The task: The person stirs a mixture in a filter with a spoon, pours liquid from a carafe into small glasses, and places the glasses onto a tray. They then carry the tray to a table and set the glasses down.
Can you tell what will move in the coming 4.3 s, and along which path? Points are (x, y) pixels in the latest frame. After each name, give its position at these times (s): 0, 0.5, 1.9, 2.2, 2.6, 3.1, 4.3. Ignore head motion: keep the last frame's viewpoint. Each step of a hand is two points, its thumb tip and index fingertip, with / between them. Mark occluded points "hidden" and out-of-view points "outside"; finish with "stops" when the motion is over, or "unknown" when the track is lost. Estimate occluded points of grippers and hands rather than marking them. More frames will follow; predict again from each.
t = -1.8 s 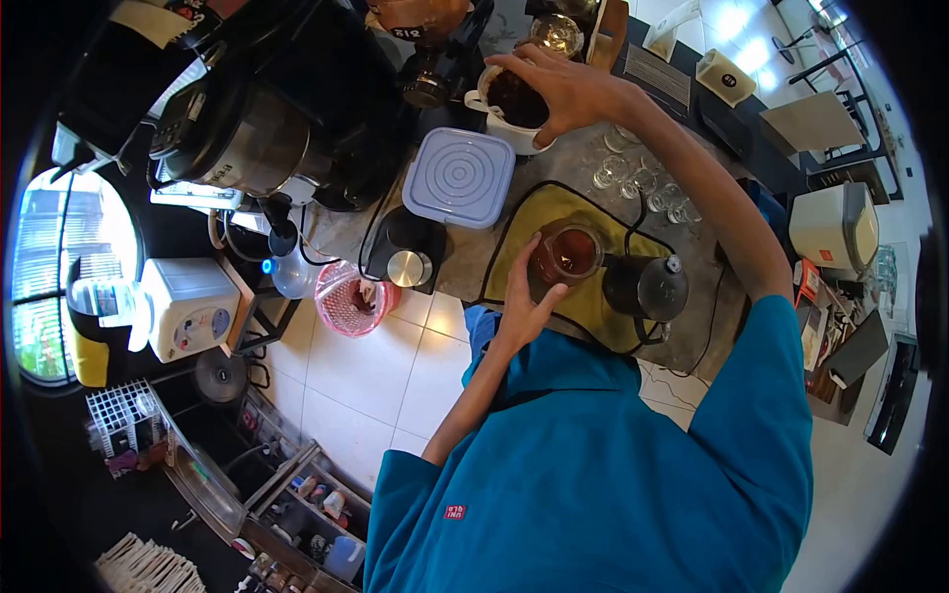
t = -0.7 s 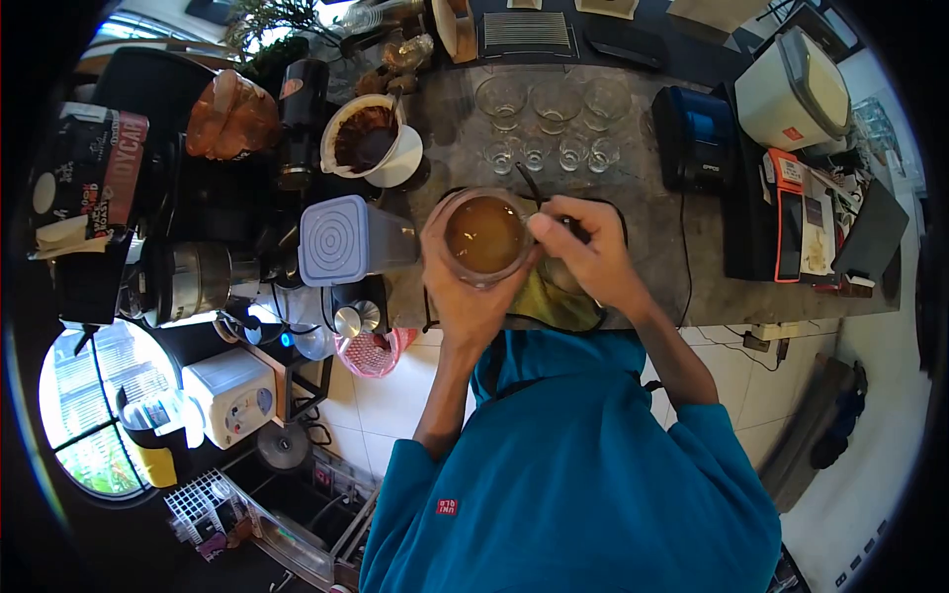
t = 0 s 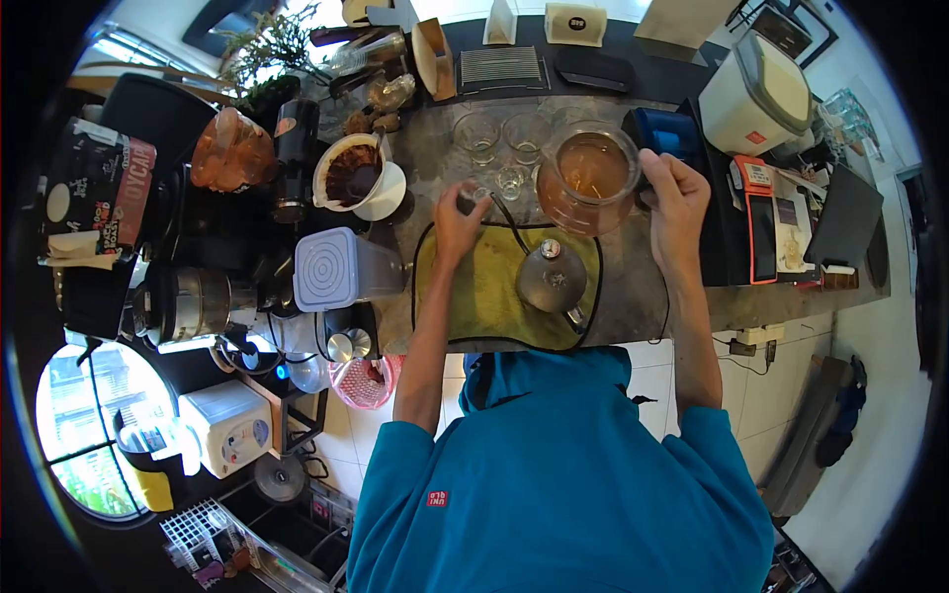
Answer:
glass coffee carafe: (589, 178) (525, 196) (540, 199) (541, 195) (544, 188) (552, 164) (663, 187)
small clear shot glass: (472, 196) (441, 239) (496, 237) (495, 232) (496, 223) (470, 191) (471, 184)
left hand: (486, 202)/(468, 184) (464, 263)/(435, 224) (515, 267)/(483, 223) (515, 261)/(485, 217) (519, 252)/(488, 209) (487, 209)/(463, 182) (485, 178)/(465, 149)
right hand: (644, 153)/(656, 195) (560, 152)/(605, 183) (503, 183)/(538, 133) (504, 177)/(537, 129) (509, 164)/(544, 121) (566, 124)/(582, 145) (710, 161)/(730, 196)

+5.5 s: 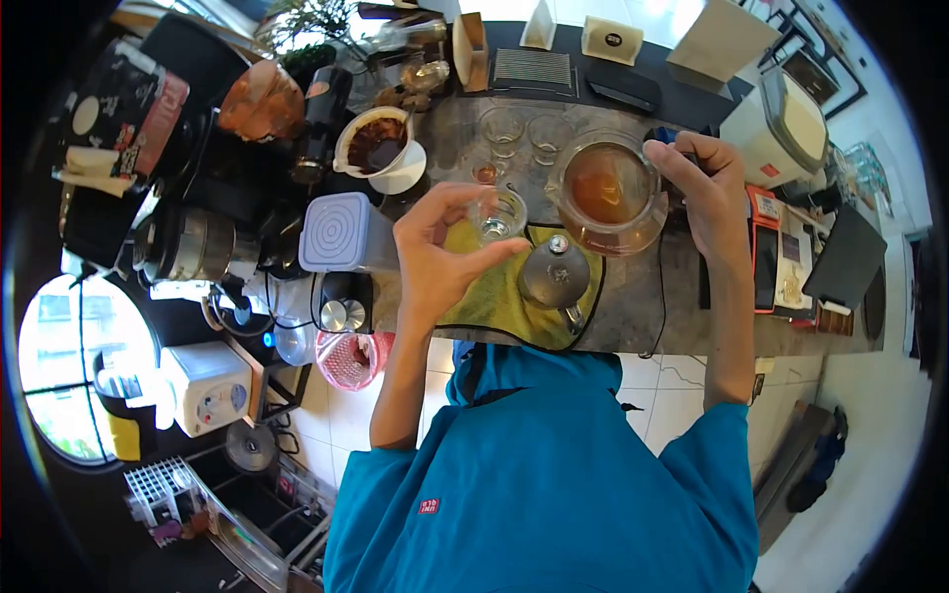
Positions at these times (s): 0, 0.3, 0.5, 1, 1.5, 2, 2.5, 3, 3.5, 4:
glass coffee carafe: (609, 190) (569, 192) (570, 186) (576, 182) (580, 196) (589, 183) (608, 166) (666, 173) (687, 211) (689, 228)
small clear shot glass: (500, 215) (496, 223) (503, 224) (515, 221) (519, 215) (521, 207) (521, 192) (525, 155) (527, 169) (525, 171)
left hand: (521, 244)/(493, 193) (516, 254)/(487, 206) (524, 257)/(495, 207) (535, 255)/(505, 199) (533, 249)/(507, 195) (535, 237)/(513, 188) (542, 219)/(519, 172) (543, 173)/(526, 145) (534, 186)/(527, 167) (527, 182)/(525, 167)
right hand: (651, 145)/(680, 186) (575, 143)/(604, 160) (559, 133)/(585, 135) (541, 148)/(589, 129) (585, 162)/(568, 71) (550, 144)/(578, 106) (604, 125)/(646, 138) (701, 140)/(725, 179) (721, 192)/(738, 229) (725, 213)/(736, 244)

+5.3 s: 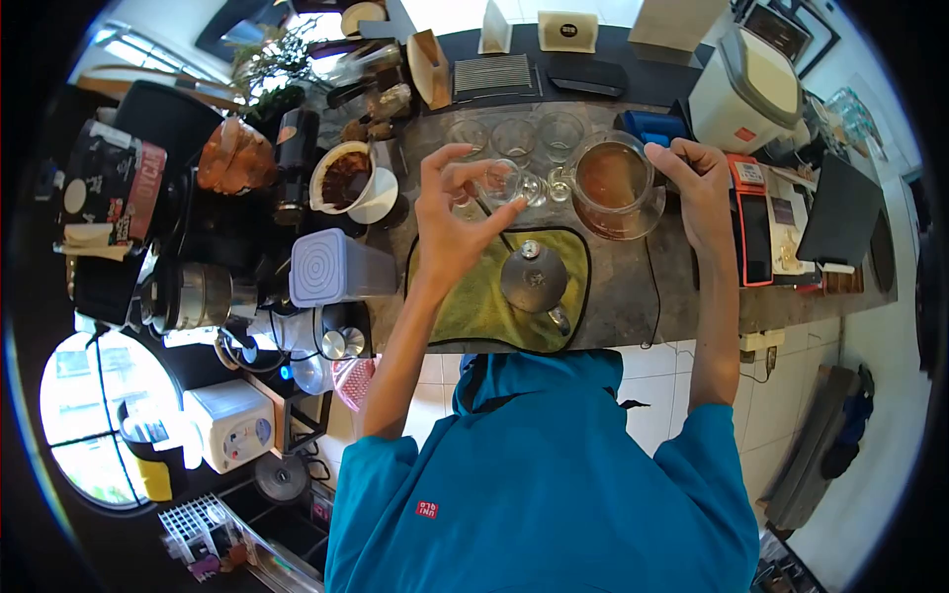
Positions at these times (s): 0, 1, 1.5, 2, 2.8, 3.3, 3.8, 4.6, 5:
glass coffee carafe: (615, 184) (563, 185) (559, 190) (559, 193) (583, 164) (628, 170) (665, 209) (679, 223) (682, 215)
small clear shot glass: (512, 185) (509, 220) (512, 220) (514, 221) (521, 199) (517, 171) (527, 189) hidden hidden
small clear shot glass: (559, 184) (559, 184) (559, 184) (559, 184) (559, 184) (559, 184) (559, 184) (564, 185) (554, 160)
left hand: (516, 203)/(470, 151) (523, 245)/(455, 165) (527, 245)/(452, 162) (530, 247)/(458, 166) (539, 220)/(481, 150) (527, 185)/(519, 163) (529, 198)/(527, 175) (561, 201)/(555, 172) (566, 177)/(546, 146)
right hand: (651, 147)/(687, 184) (528, 153)/(561, 107) (521, 161)/(541, 115) (523, 164)/(544, 118) (558, 122)/(602, 118) (660, 132)/(689, 167) (699, 184)/(723, 218) (724, 202)/(740, 234) (735, 191)/(749, 223)

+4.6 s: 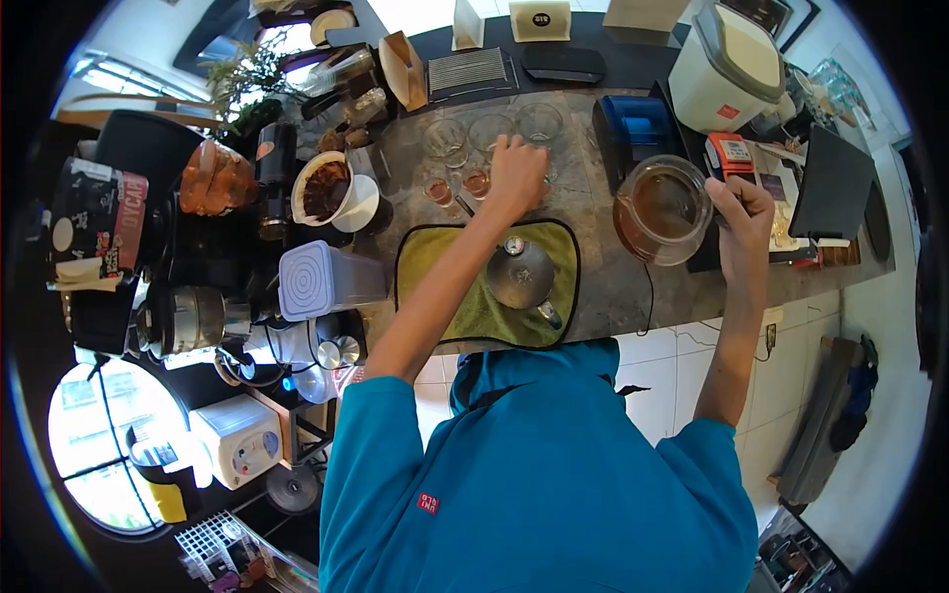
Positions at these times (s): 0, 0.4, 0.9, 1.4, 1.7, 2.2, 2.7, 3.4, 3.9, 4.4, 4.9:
glass coffee carafe: (663, 209) (660, 203) (476, 198) (451, 241) (427, 255) (407, 271) (429, 271) (449, 249) (482, 224) (571, 184) (565, 171)
small clear shot glass: (546, 176) (527, 155) (433, 247) (471, 245) (473, 249) (469, 243) (482, 236) (489, 230) (496, 221) (523, 206) (528, 195)
left hand: (544, 193)/(535, 164) (543, 170)/(520, 141) (470, 265)/(432, 221) (505, 263)/(472, 221) (509, 269)/(474, 224) (501, 262)/(470, 217) (512, 259)/(482, 217) (522, 256)/(489, 208) (525, 244)/(495, 199) (551, 231)/(523, 188) (552, 219)/(527, 177)
right hand: (708, 183)/(728, 215) (719, 171)/(736, 204) (551, 102)/(613, 132) (484, 183)/(517, 128) (466, 191)/(487, 132) (444, 193)/(463, 139) (457, 195)/(476, 139) (477, 181)/(493, 128) (495, 171)/(517, 124) (546, 148)/(573, 111) (545, 139)/(562, 105)

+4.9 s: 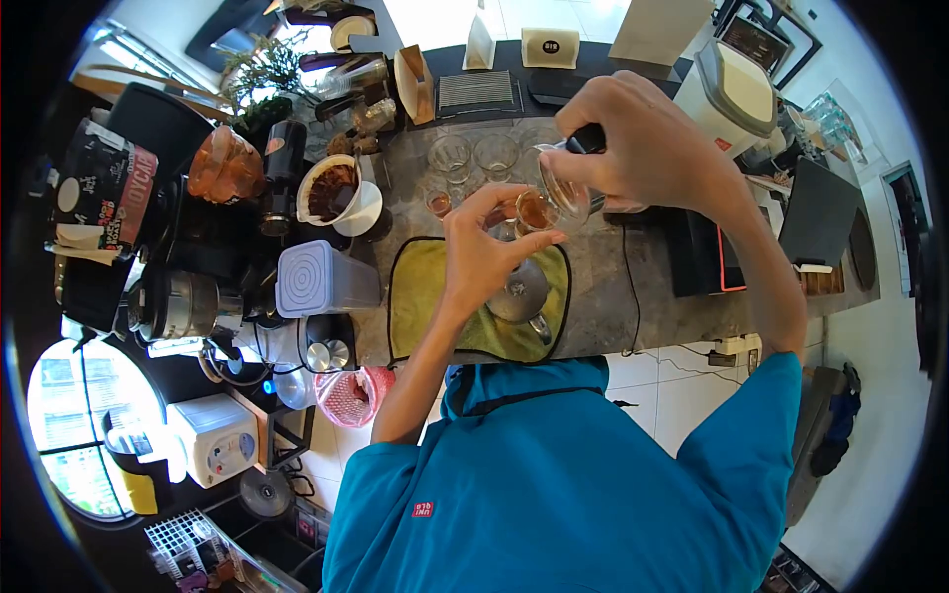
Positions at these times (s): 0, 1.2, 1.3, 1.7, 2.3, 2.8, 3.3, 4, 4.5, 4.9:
glass coffee carafe: (583, 184) (657, 299) (654, 305) (638, 328) (430, 329) (414, 295) (379, 295) (379, 295) (379, 295) hidden
white coffee dripper with filter: (337, 194) (337, 194) (337, 194) (337, 194) (337, 194) (337, 194) (337, 194) (340, 188) (354, 200) (402, 274)
small clear shot glass: (534, 211) (558, 194) (558, 197) (553, 201) (540, 203) stops
left hand: (553, 235)/(533, 194) (559, 206)/(553, 185) (555, 205)/(549, 189) (554, 212)/(545, 191) (306, 270)/(317, 246) (310, 335)/(313, 313) (270, 238)/(262, 214) (299, 187)/(295, 167) (292, 205)/(293, 172) (358, 282)/(355, 218)
right hand: (558, 158)/(574, 130) (686, 281)/(699, 309) (686, 289)/(701, 317) (686, 311)/(699, 341) (458, 327)/(469, 351) (442, 302)/(451, 315) (350, 233)/(382, 161) (330, 225)/(365, 141) (343, 245)/(380, 145) (378, 312)/(450, 238)

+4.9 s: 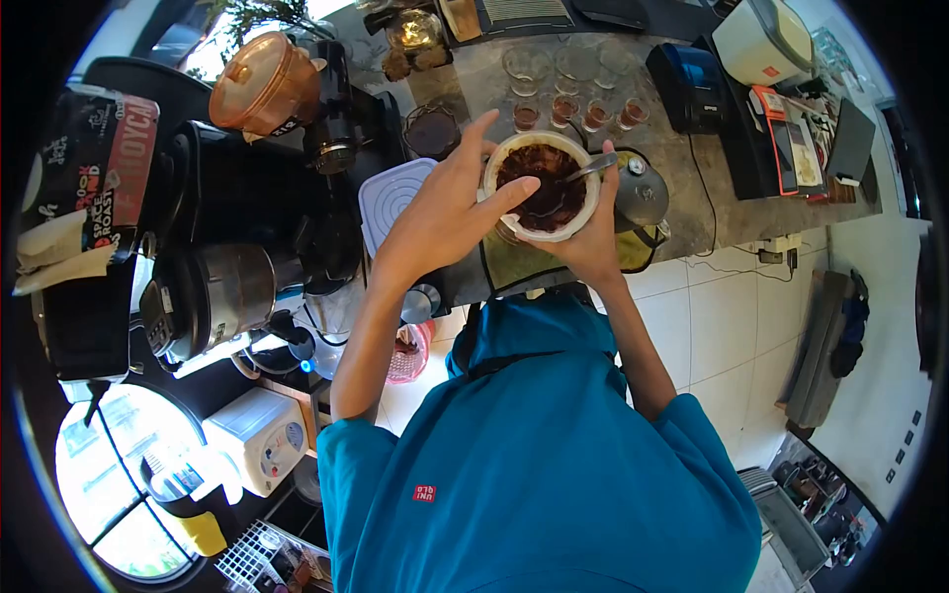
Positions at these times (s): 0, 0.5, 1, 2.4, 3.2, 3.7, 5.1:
metal spoon: (580, 173) (580, 173) (580, 173) (562, 176) (560, 189) (570, 184) (441, 107)
left hand: (535, 192)/(494, 121) (546, 196)/(504, 133) (530, 258)/(494, 204) (558, 243)/(496, 216) (543, 234)/(505, 211) (541, 231)/(508, 208) (552, 248)/(514, 213)
right hand: (522, 232)/(607, 141) (517, 238)/(606, 161) (534, 246)/(611, 163) (572, 165)/(578, 164) (587, 142)/(597, 164) (603, 156)/(614, 162) (700, 127)/(692, 122)

